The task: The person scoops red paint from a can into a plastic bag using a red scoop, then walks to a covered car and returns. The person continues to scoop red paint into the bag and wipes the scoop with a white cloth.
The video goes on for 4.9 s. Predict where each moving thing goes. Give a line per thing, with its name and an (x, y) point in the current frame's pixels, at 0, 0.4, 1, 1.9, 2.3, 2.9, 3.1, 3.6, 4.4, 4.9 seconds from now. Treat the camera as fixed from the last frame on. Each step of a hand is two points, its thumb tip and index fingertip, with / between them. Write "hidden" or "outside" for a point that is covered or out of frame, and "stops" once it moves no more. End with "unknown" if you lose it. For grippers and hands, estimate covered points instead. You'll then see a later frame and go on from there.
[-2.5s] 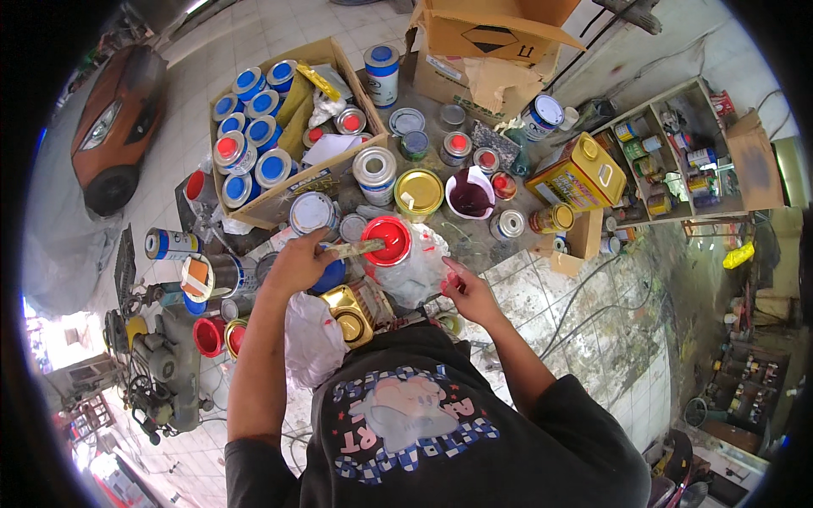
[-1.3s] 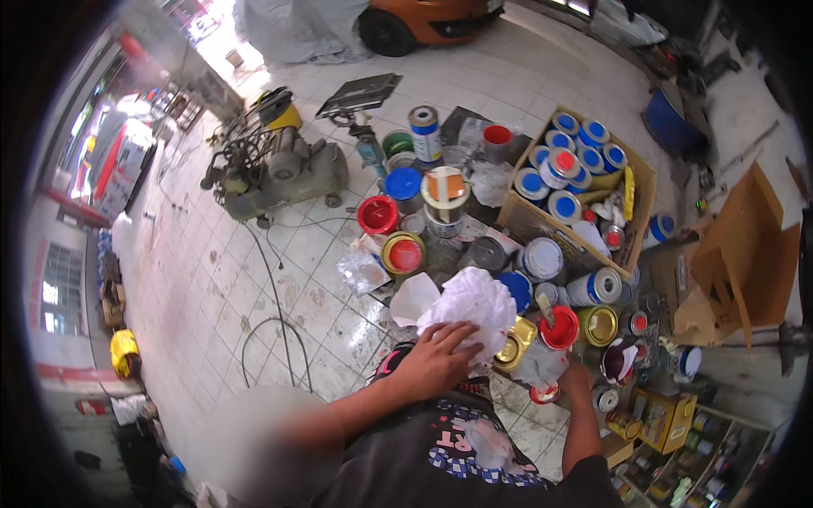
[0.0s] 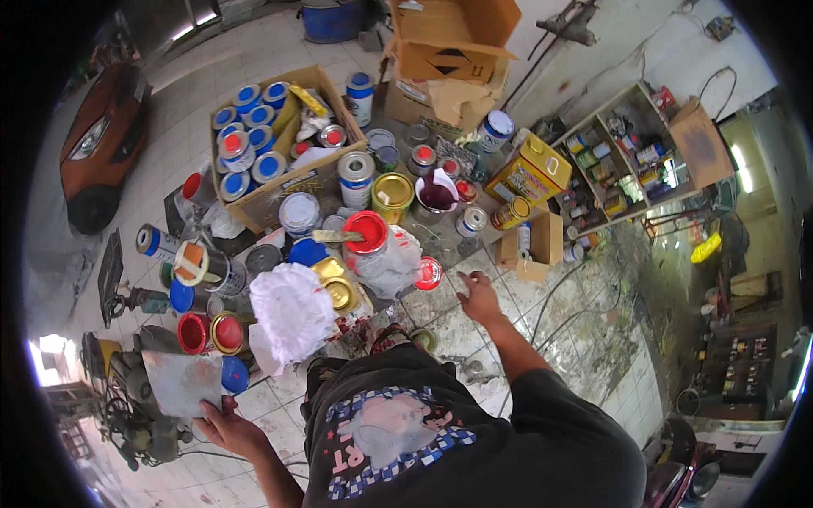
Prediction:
paint-stained metal sheet: (183, 384) (327, 277) (350, 263) (387, 263) (381, 267) (307, 255) (285, 257) (293, 257) (308, 241) (317, 244)
left hand: (200, 405)/(193, 396) (317, 305)/(316, 290) (342, 282)/(343, 273) (364, 272)/(375, 258) (354, 274)/(366, 258) (288, 275)/(288, 255) (270, 276)/(268, 256) (274, 281)/(272, 258) (293, 257)/(297, 241) (300, 264)/(300, 242)
right hand: (457, 294)/(460, 271) (427, 299)/(431, 268) (425, 292)/(439, 256) (454, 261)/(426, 245) (454, 263)/(424, 251) (433, 253)/(422, 235) (404, 248)/(391, 231) (390, 247)/(375, 239) (407, 251)/(381, 217) (393, 248)/(352, 228)

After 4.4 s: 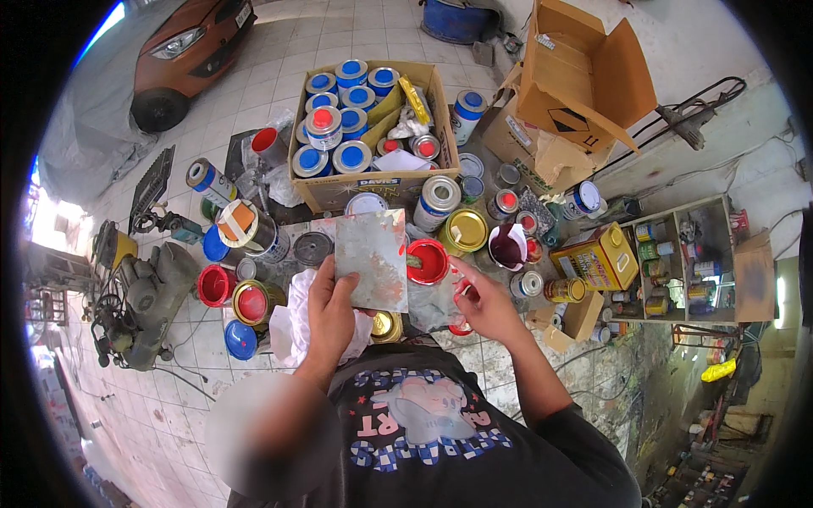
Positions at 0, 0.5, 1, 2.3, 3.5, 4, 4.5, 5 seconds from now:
paint-stained metal sheet: (371, 260) (381, 269) (380, 260) (286, 320) (232, 423) outside outside (114, 457)
left hand: (352, 276)/(361, 259) (358, 289)/(365, 264) (351, 282)/(357, 250) (299, 341)/(292, 321) (238, 440)/(223, 428) outside outside (131, 460)/(133, 456)
right hand: (463, 303)/(452, 261) (455, 305)/(425, 274) (475, 296)/(466, 261) (478, 289)/(467, 271) (494, 261)/(497, 241) (199, 437)/(178, 430) (192, 496)/(181, 491) (108, 447)/(100, 431)

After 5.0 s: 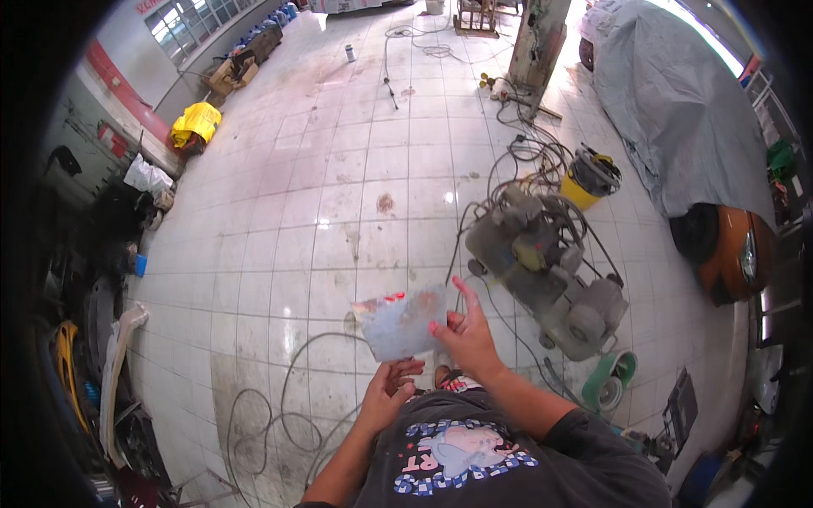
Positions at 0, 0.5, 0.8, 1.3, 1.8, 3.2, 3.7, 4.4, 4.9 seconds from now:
paint-stained metal sheet: (403, 324) (391, 171) (423, 109) (412, 36) (389, 7) outside outside outside outside
small white and blue can: (349, 53) (349, 53) (349, 53) (349, 53) (349, 53) (349, 53) (355, 53) outside (579, 53)
left hand: (408, 380)/(406, 358) (333, 357)/(328, 364) (333, 191)/(328, 191) (354, 119)/(348, 130) (369, 111)/(369, 116) (376, 4)/(376, 5) (395, 8)/(393, 9) outside outside
right hand: (431, 326)/(454, 281) (411, 160)/(425, 153) (440, 101)/(453, 104) (426, 30)/(431, 35) (396, 4)/(395, 8) outside outside outside outside

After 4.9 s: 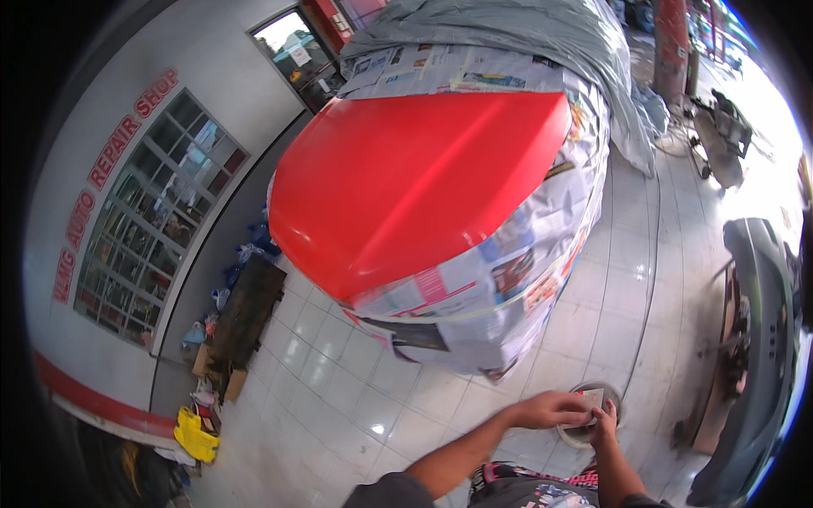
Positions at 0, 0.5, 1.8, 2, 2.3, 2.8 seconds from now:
paint-stained metal sheet: (589, 405) (686, 288) (666, 125) (664, 129) (662, 97) (653, 65)
silver car cover: (508, 32) (508, 32) (508, 32) (579, 45) (601, 7) (609, 4)
left hand: (580, 423)/(589, 412) (544, 443)/(534, 449) (619, 125)/(604, 139) (621, 111)/(612, 111) (621, 4)/(612, 5) outside
right hand: (596, 408)/(606, 397) (701, 288)/(701, 278) (670, 122)/(661, 115) (668, 126)/(660, 120) (662, 91)/(653, 85) (648, 62)/(640, 53)

